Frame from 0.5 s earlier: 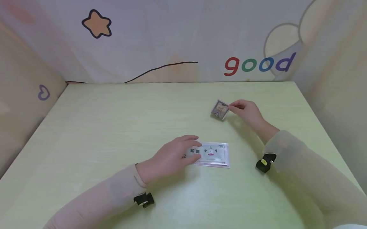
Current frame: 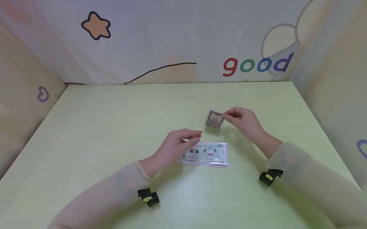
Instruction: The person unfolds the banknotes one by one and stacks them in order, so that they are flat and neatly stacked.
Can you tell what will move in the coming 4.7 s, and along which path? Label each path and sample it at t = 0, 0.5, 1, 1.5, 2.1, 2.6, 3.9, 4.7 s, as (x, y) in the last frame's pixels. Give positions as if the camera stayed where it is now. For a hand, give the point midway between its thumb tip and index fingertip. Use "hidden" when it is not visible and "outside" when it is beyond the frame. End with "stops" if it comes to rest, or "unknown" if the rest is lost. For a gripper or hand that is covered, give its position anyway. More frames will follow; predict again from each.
small brown toy banknote: (214, 120) (210, 131) (209, 126) (210, 123) (208, 125) (208, 131) (203, 137) (201, 146)
left hand: (202, 136) (206, 132) (204, 130) (201, 128) (195, 127) (193, 129) (192, 133) (190, 139)
right hand: (223, 116) (216, 125) (210, 131) (204, 138) (214, 130) (215, 133) (208, 137) (209, 145)

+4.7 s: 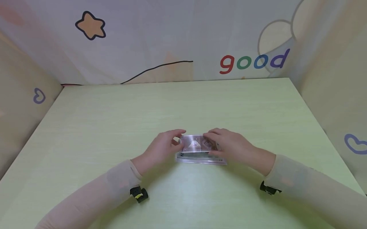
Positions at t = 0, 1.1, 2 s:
left hand: (188, 138) (201, 166) unknown
right hand: (207, 143) (206, 158) unknown

